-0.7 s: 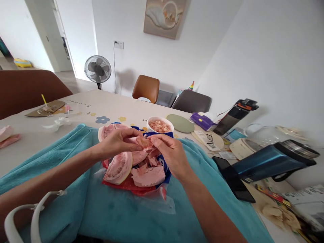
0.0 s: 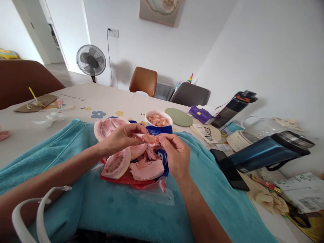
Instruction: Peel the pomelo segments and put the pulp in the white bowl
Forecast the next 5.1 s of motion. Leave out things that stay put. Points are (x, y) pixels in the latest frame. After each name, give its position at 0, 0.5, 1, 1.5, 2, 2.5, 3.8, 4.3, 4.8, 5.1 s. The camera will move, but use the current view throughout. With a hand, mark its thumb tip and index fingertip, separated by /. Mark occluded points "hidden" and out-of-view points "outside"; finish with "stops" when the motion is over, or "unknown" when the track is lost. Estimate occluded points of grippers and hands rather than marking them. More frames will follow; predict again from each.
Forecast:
partly peeled pink pomelo segment: (150, 140) (144, 138) (143, 139) (144, 140) (146, 139) (143, 131) (144, 127) (142, 125) (144, 127) (144, 129)
left hand: (145, 142)/(146, 135) (139, 138)/(146, 135) (139, 138)/(145, 137) (137, 142)/(144, 138) (143, 142)/(144, 135) (144, 134)/(142, 135) (142, 132)/(144, 126) (139, 128)/(141, 128) (140, 133)/(144, 125) (141, 134)/(146, 127)
right hand: (161, 137)/(158, 138) (155, 144)/(152, 137) (153, 145)/(150, 144) (157, 141)/(156, 145) (167, 135)/(166, 137) (171, 111)/(170, 110) (150, 132)/(151, 134) (148, 129)/(149, 133) (148, 130)/(146, 131) (151, 132)/(147, 133)

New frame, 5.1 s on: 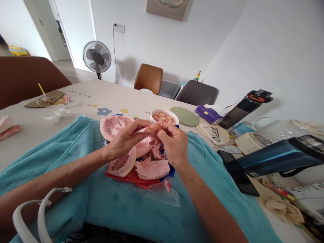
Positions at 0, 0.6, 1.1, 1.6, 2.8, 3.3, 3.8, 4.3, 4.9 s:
partly peeled pink pomelo segment: (152, 128) (148, 125) (150, 128) (148, 130) (143, 128) (144, 129) (143, 127) stops
left hand: (149, 133)/(153, 127) (146, 128)/(149, 127) (148, 132)/(150, 130) (145, 128)/(146, 131) (147, 135)/(144, 125) (147, 137)/(143, 130) (146, 132)/(143, 128) (147, 129)/(147, 124) (146, 127)/(145, 123)
right hand: (159, 131)/(155, 133) (155, 126)/(156, 133) (156, 130)/(155, 132) (155, 130)/(154, 132) (151, 132)/(150, 126) (152, 131)/(152, 132) (166, 121)/(163, 122) (167, 108)/(165, 110) (166, 113)/(165, 115)

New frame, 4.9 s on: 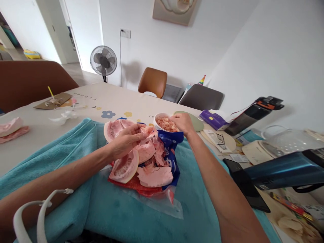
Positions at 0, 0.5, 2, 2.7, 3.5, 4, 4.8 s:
partly peeled pink pomelo segment: (147, 132) (146, 130) (146, 134) (149, 134) (146, 134) (142, 134) (141, 138)
left hand: (149, 134)/(148, 129) (147, 132)/(146, 126) (142, 126)/(147, 132) (145, 127)/(152, 124) (147, 139)/(146, 133) (147, 133)/(141, 132) (144, 133)/(142, 132)
right hand: (170, 118)/(168, 120) (175, 112)/(173, 111) (150, 132)/(149, 132) (155, 130)/(154, 132) (149, 131)/(151, 130) (154, 129)/(156, 130) (154, 129)/(151, 134)

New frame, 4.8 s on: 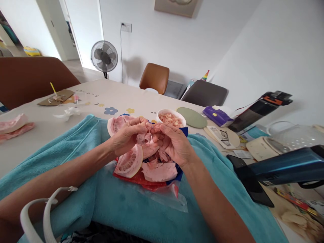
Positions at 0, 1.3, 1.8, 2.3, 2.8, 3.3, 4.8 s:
partly peeled pink pomelo segment: (147, 133) (144, 133) (147, 133) (146, 135) (146, 135) hidden (160, 144)
left hand: (149, 129)/(147, 127) (145, 127)/(145, 126) (155, 131)/(154, 130) (149, 135)/(151, 136) (153, 137)/(152, 141) (160, 134)/(156, 142) (161, 141)/(166, 137)
right hand: (160, 124)/(157, 129) (158, 132)/(158, 130) (159, 130)/(160, 128) (152, 139)/(157, 131) (173, 122)/(178, 120) (174, 111)/(174, 112) (165, 143)/(166, 146)

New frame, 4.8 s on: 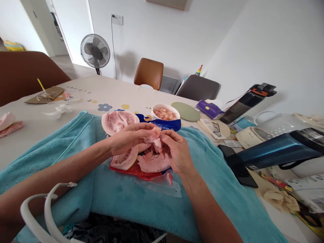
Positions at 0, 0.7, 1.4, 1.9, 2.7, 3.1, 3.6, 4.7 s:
left hand: (154, 132)/(159, 129) (153, 131)/(158, 128) (147, 127)/(149, 130) (146, 137)/(148, 137) (153, 132)/(159, 129) (157, 138)/(162, 134) (154, 132)/(160, 132) (150, 135)/(156, 124)
right hand: (159, 134)/(160, 137) (158, 136)/(159, 136) (166, 133)/(166, 133) (167, 130)/(160, 132) (158, 139)/(157, 142) (158, 140)/(156, 143) (158, 146)/(157, 147) (159, 137)/(159, 141)

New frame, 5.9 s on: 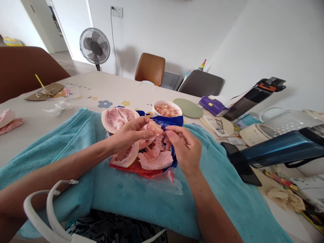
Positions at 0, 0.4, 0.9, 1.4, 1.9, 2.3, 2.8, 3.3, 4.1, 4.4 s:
partly peeled pink pomelo segment: (151, 130) (153, 132) (151, 134) (151, 137) (162, 110) (165, 100) (161, 105) (176, 94) (172, 98) hidden
left hand: (155, 133)/(154, 128) (156, 138)/(157, 132) (156, 138)/(156, 136) (155, 138)/(154, 136) (169, 117)/(167, 116) (167, 102)/(164, 105) (167, 106)/(165, 107) (177, 96)/(175, 97) (173, 97)/(172, 98) (170, 97)/(170, 97)
right hand: (166, 132)/(163, 130) (156, 139)/(159, 134) (156, 137)/(159, 135) (157, 138)/(160, 137) (163, 117)/(170, 116) (172, 99)/(174, 104) (168, 99)/(167, 104) (179, 88)/(179, 91) (178, 92)/(179, 90) (182, 90)/(181, 90)

